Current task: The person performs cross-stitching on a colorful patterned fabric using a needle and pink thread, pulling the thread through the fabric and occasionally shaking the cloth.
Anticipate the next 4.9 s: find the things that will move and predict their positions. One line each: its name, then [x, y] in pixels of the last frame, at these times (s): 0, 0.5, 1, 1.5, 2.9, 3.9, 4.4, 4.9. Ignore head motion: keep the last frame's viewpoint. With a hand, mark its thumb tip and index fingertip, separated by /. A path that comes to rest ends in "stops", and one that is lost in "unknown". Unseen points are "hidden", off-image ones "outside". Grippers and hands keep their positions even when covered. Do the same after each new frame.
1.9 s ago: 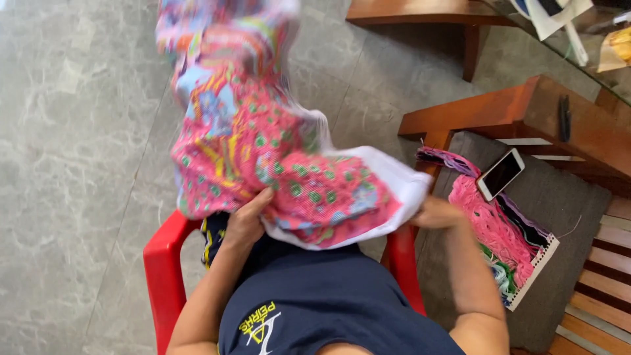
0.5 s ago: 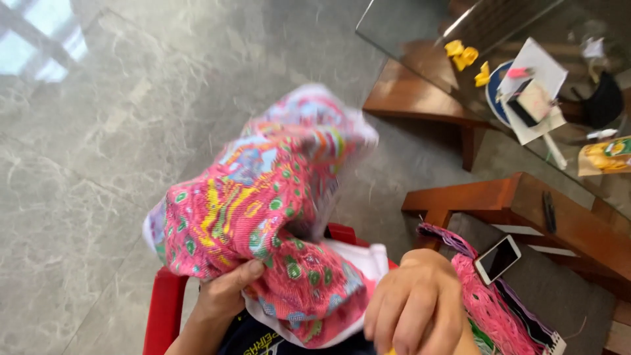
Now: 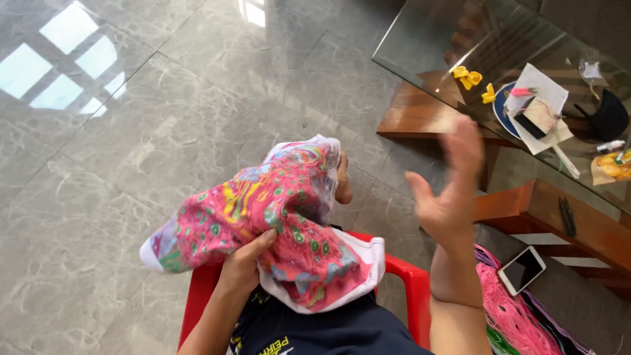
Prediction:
colorful cross-stitch fabric: [276, 212] [281, 211] [290, 209] [282, 208] [297, 200] [290, 198] stops
needle with pink thread: hidden hidden hidden hidden [319, 210] [354, 197] [316, 204] [317, 222]
left hand: [273, 233]/[272, 213] [297, 225]/[292, 208] [301, 227]/[299, 212] [310, 225]/[307, 218] [317, 229]/[315, 217] [312, 222]/[307, 215] [293, 225]/[286, 217] [308, 223]/[309, 214]
right hand: [410, 170]/[446, 134] [440, 326]/[443, 303] [396, 257]/[404, 239] [308, 289]/[331, 222] [327, 203]/[325, 207] [384, 176]/[385, 173] [329, 187]/[325, 190] [326, 222]/[319, 220]

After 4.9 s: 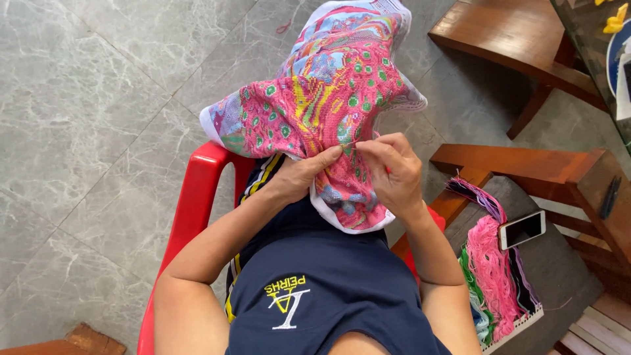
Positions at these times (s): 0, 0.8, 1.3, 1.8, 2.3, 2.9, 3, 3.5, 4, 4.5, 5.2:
needle with pink thread: [353, 146] [350, 150] [349, 150] [346, 150] [359, 153] [354, 197] [365, 214] [395, 186] [359, 160] stops
left hand: [342, 145]/[344, 132] [340, 148]/[344, 132] [341, 151]/[343, 137] [339, 148]/[342, 137] [353, 164]/[355, 149] [351, 165]/[354, 145] [352, 165]/[350, 138] [345, 163]/[349, 144] [349, 166]/[352, 147] [352, 168]/[354, 148] [353, 170]/[356, 150]
right hand: [364, 148]/[356, 145] [362, 154]/[354, 151] [361, 148]/[353, 151] [352, 149]/[348, 150] [367, 157]/[361, 151] [357, 239]/[348, 238] [400, 272]/[389, 275] [407, 206]/[395, 210] [372, 160]/[363, 156] [375, 164]/[363, 160] [371, 161]/[364, 163]

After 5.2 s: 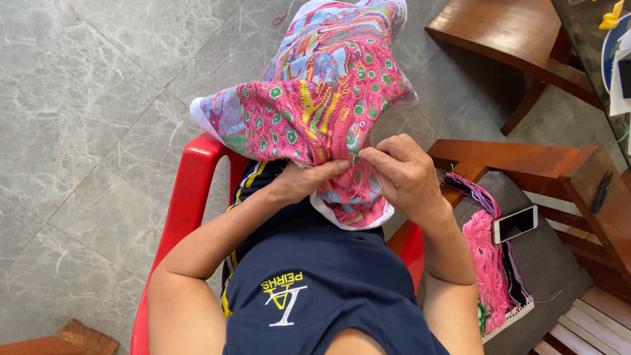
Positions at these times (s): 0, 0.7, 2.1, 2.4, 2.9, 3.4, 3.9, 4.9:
needle with pink thread: [355, 156] [355, 156] [351, 157] [356, 157] [356, 153] [485, 154] [356, 159] [351, 158]
right hand: [369, 154]/[361, 156] [369, 155]/[363, 155] [356, 154]/[353, 152] [366, 152]/[361, 151] [343, 162]/[349, 154] outside/[591, 209] [369, 163]/[358, 158] [365, 159]/[355, 157]

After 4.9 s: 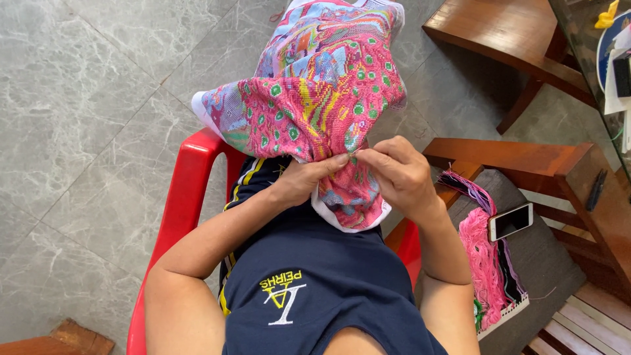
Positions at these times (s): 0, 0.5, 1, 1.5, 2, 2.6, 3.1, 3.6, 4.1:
needle with pink thread: [353, 155] [351, 154] [352, 158] [364, 154] [360, 183] [377, 172] [359, 162] [367, 156] [358, 158]
left hand: [346, 157]/[351, 141] [347, 157]/[351, 143] [349, 158]/[352, 145] [355, 167]/[359, 148] [359, 168]/[363, 153] [358, 169]/[359, 150] [361, 171]/[361, 150] [356, 170]/[355, 151] [350, 156]/[354, 145]
right hand: [367, 155]/[357, 154] [361, 154]/[355, 155] [358, 156]/[355, 154] [368, 158]/[364, 153] [359, 248]/[354, 244] [384, 181]/[378, 179] [374, 161]/[369, 158] [371, 161]/[369, 160] [366, 151]/[363, 152]

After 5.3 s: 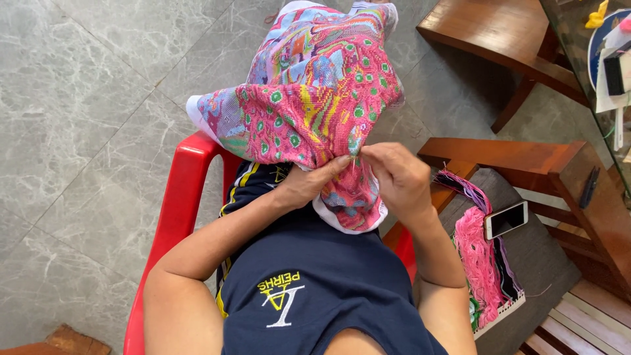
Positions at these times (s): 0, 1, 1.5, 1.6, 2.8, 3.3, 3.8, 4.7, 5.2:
needle with pink thread: [356, 158] [416, 233] [397, 139] [370, 164] [355, 161] [355, 162] [357, 157] [352, 186] [363, 255]
left hand: [347, 156]/[353, 146] [355, 169]/[356, 148] [347, 166]/[354, 149] [347, 165]/[354, 149] [347, 161]/[352, 148] [351, 161]/[356, 149] [350, 158]/[355, 147] [357, 173]/[360, 158] [354, 169]/[356, 155]
right hand: [368, 154]/[362, 153] [547, 312]/[530, 321] [402, 153]/[392, 155] [379, 165]/[369, 165] [366, 160]/[362, 160] [360, 161]/[358, 161] [371, 158]/[360, 155] [342, 232]/[343, 233] [391, 252]/[378, 252]

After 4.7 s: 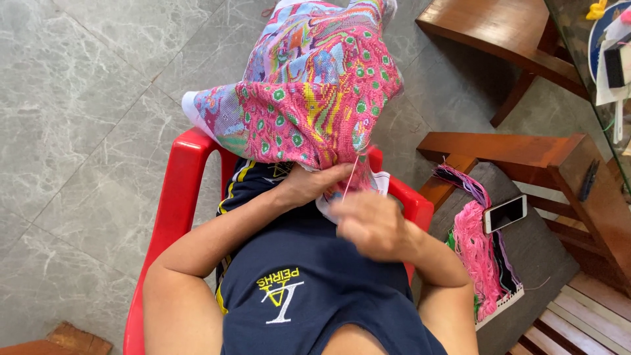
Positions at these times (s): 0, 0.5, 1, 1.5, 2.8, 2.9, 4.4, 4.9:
needle with pink thread: [350, 179] [361, 249] [355, 150] [357, 177] [355, 144] stops
left hand: [355, 167]/[357, 152] [352, 163]/[354, 149] [359, 159]/[359, 147] [352, 149]/[350, 134] [350, 146]/[351, 130] [350, 146]/[351, 130] [348, 141]/[346, 129] [347, 140]/[344, 131]
right hand: [340, 227]/[341, 227] [390, 246]/[376, 246] [371, 156]/[368, 154] [362, 178]/[359, 176] [369, 146]/[361, 143] [369, 147]/[360, 143] [362, 143]/[356, 137] [360, 140]/[356, 137]

